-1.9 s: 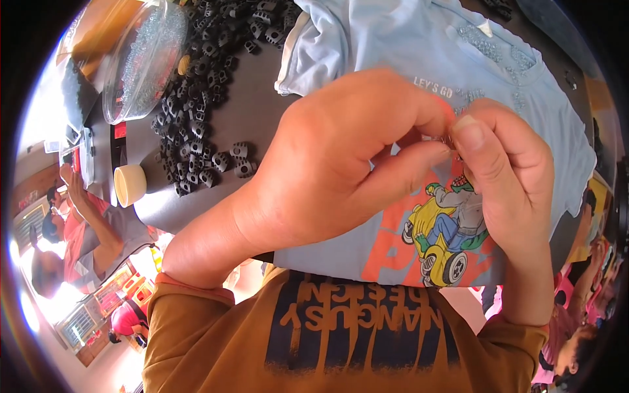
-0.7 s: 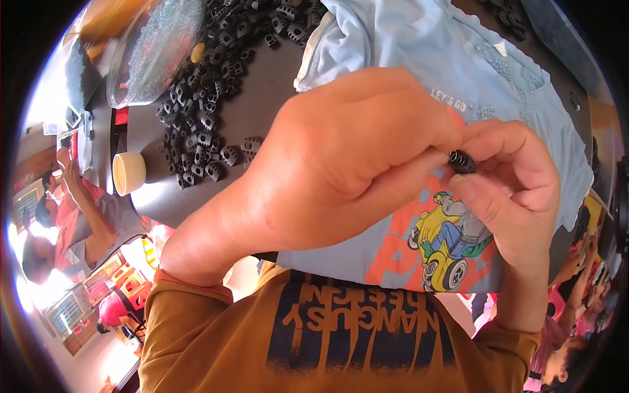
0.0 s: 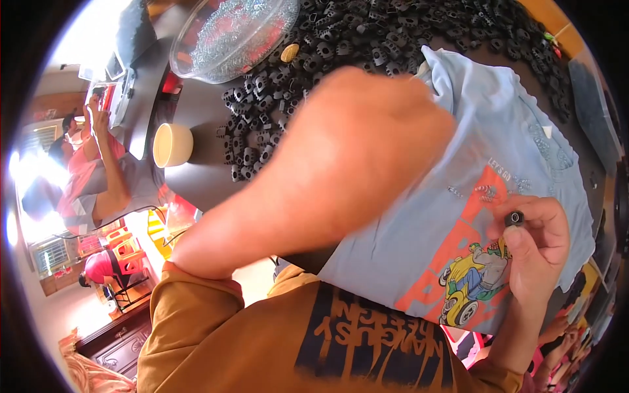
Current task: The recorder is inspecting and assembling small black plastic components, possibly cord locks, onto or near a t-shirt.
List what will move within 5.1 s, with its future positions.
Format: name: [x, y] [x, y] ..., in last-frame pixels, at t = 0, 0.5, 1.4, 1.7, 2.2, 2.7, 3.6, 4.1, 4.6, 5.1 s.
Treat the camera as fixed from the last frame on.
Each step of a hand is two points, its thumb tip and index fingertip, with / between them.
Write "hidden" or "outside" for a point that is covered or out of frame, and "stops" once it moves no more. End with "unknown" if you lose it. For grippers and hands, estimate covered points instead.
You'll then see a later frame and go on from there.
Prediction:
black cord lock body: [514, 219] [512, 222] [508, 226] [503, 217] [502, 218] [498, 221] [504, 222] [508, 226] [549, 187] hidden
left hand: [411, 157]/[417, 143] [341, 77]/[339, 70] [512, 224]/[522, 210] [502, 215]/[516, 198] [495, 212]/[503, 198] [493, 211]/[498, 203] [481, 208]/[503, 198] [476, 229]/[514, 202] [484, 232]/[534, 192] [460, 290]/[474, 277]
right hand: [508, 231]/[519, 212] [506, 238]/[517, 214] [503, 239]/[513, 215] [498, 234]/[508, 212] [496, 236]/[506, 213] [493, 239]/[503, 218] [496, 239]/[505, 221] [508, 241]/[514, 222] [553, 201]/[558, 189] unknown

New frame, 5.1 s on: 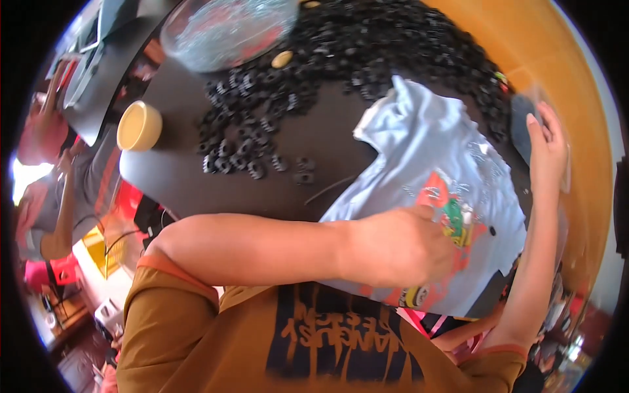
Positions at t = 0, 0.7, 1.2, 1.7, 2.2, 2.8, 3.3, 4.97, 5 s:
black cord lock body: hidden hidden hidden [363, 107] [502, 195] [492, 190] [459, 201] [452, 214] [452, 216]
small metal spring: hidden hidden hidden hidden hidden [400, 188] hidden [449, 214] [450, 216]
black cord lock plunger: hidden hidden [316, 123] [316, 123] [331, 123] [351, 124] hidden [420, 167] [420, 167]
left hand: [416, 273]/[427, 261] [421, 285]/[423, 274] [420, 285]/[422, 273] [417, 287]/[421, 274] [369, 178]/[371, 172] [343, 119]/[357, 118] [410, 186]/[421, 180] [431, 183]/[433, 181] [428, 179]/[433, 177]
right hand: [531, 118]/[536, 107] [354, 108]/[346, 96] [355, 111]/[348, 94] [371, 123]/[362, 94] [504, 201]/[511, 187] [501, 200]/[501, 181] [455, 212]/[462, 191] [443, 227]/[458, 203] [445, 229]/[460, 205]

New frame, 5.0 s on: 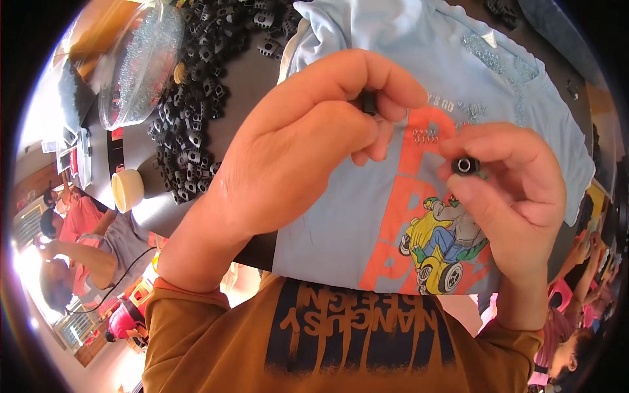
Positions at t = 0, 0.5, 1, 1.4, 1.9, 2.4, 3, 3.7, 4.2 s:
black cord lock body: [465, 166] [472, 140] [460, 153] [453, 159] [448, 164] [455, 167] [454, 180] [449, 183] hidden
small metal spring: [464, 165] [471, 137] [457, 148] [449, 156] hidden hidden hidden hidden hidden
black cord lock plunger: [369, 102] [404, 125] [436, 133] [440, 149] [443, 155] hidden hidden hidden hidden
left hand: [380, 120]/[409, 108] [414, 137]/[428, 115] [422, 131]/[442, 119] [420, 142]/[440, 129] [419, 155]/[441, 137] [425, 188]/[470, 131] [440, 190]/[475, 134] [422, 190]/[451, 136] [421, 206]/[453, 164]
right hand: [460, 187]/[472, 145] [470, 164]/[476, 124] [459, 177]/[463, 136] [451, 188]/[461, 149] [445, 185]/[450, 159] [457, 192]/[469, 159] [474, 185]/[466, 161] [471, 176]/[458, 159] unknown

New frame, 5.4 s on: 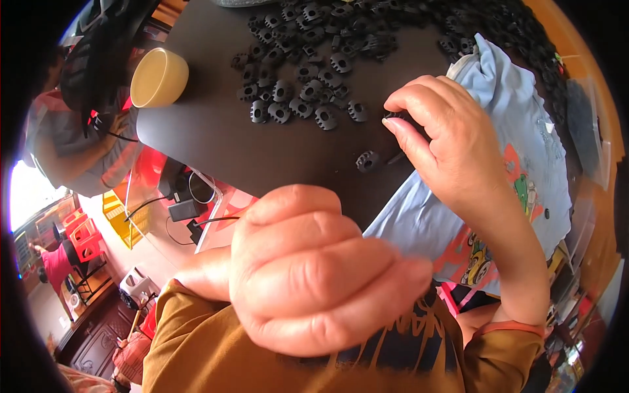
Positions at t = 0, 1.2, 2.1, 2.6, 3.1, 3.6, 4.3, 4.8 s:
black cord lock body: [395, 117] [546, 199] [531, 208] [536, 211] [540, 214] [552, 194] [546, 199] [544, 204]
small metal spring: hidden hidden [527, 205] [534, 209] [540, 212] [553, 193] [547, 197] [542, 203]
left hand: [388, 279]/[410, 272] [464, 157]/[476, 157] [518, 200]/[531, 198] [513, 224]/[528, 215] [419, 150]/[441, 127] [366, 69]/[376, 58] [382, 48]/[386, 38] [385, 45]/[400, 31]
right hand: [400, 121]/[404, 106] [535, 206]/[546, 180] [515, 219]/[530, 196] [521, 216]/[533, 193] [535, 227]/[543, 204] [551, 208]/[551, 185] [542, 211]/[546, 190] [538, 216]/[543, 193]

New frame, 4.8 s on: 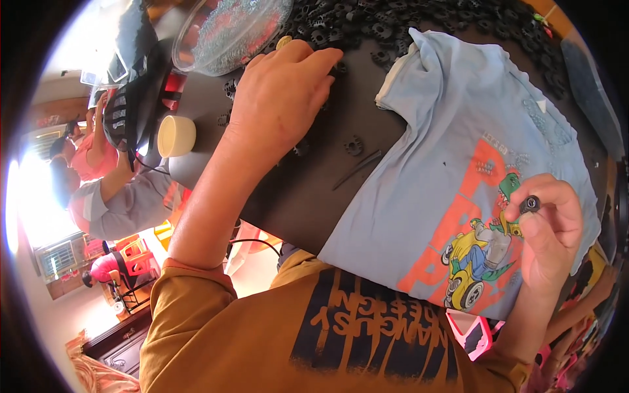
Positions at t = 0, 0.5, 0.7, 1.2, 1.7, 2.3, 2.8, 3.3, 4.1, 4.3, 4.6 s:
black cord lock body: [530, 204] [525, 208] [522, 210] [510, 216] [495, 209] [503, 195] [510, 202] [511, 210] [514, 212] [508, 214] hidden
small metal spring: [531, 203] [526, 205] [522, 208] [511, 214] hidden hidden hidden hidden hidden hidden hidden
black cord lock plunger: [340, 68] [365, 76] [377, 80] [502, 202] [484, 194] [492, 180] [499, 184] hidden hidden hidden hidden
left hand: [324, 80]/[333, 62] [335, 71]/[340, 61] [365, 85]/[374, 78] [499, 222]/[507, 204] [479, 209]/[496, 190] [480, 188]/[500, 177] [489, 190]/[510, 179] [487, 212]/[531, 177] [487, 213]/[528, 181] [481, 223]/[528, 180] [471, 231]/[503, 212]
right hand: [526, 222]/[532, 190] [519, 224]/[528, 196] [516, 224]/[525, 198] [500, 239]/[517, 210] [486, 228]/[497, 208] [495, 215]/[504, 195] [501, 222]/[512, 201] [516, 228]/[522, 202] [531, 214]/[525, 199] [533, 218]/[529, 200] unknown

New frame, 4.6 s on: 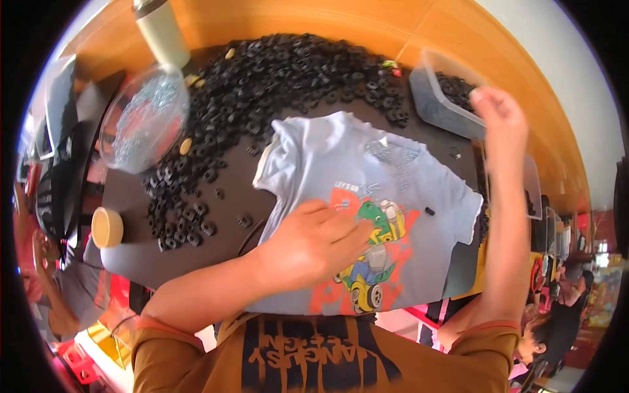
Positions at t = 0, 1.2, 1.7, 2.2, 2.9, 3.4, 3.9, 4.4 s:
black cord lock body: [245, 220] [243, 218] [315, 247] [405, 170] [378, 204] [377, 218] hidden hidden
black cord lock plunger: [219, 194] hidden [255, 200] [285, 202] [326, 205] hidden hidden hidden
left hand: [351, 251]/[367, 229] [219, 194]/[220, 183] [250, 204]/[257, 192] [334, 206]/[340, 200] [339, 212]/[342, 204] [350, 224]/[350, 218] stops
right hand: [476, 97]/[477, 95] [259, 218]/[256, 212] [316, 250]/[308, 235] [412, 155]/[396, 157] [368, 215]/[366, 202] [371, 224]/[372, 210] [377, 223]/[375, 208] [370, 230]/[368, 211]

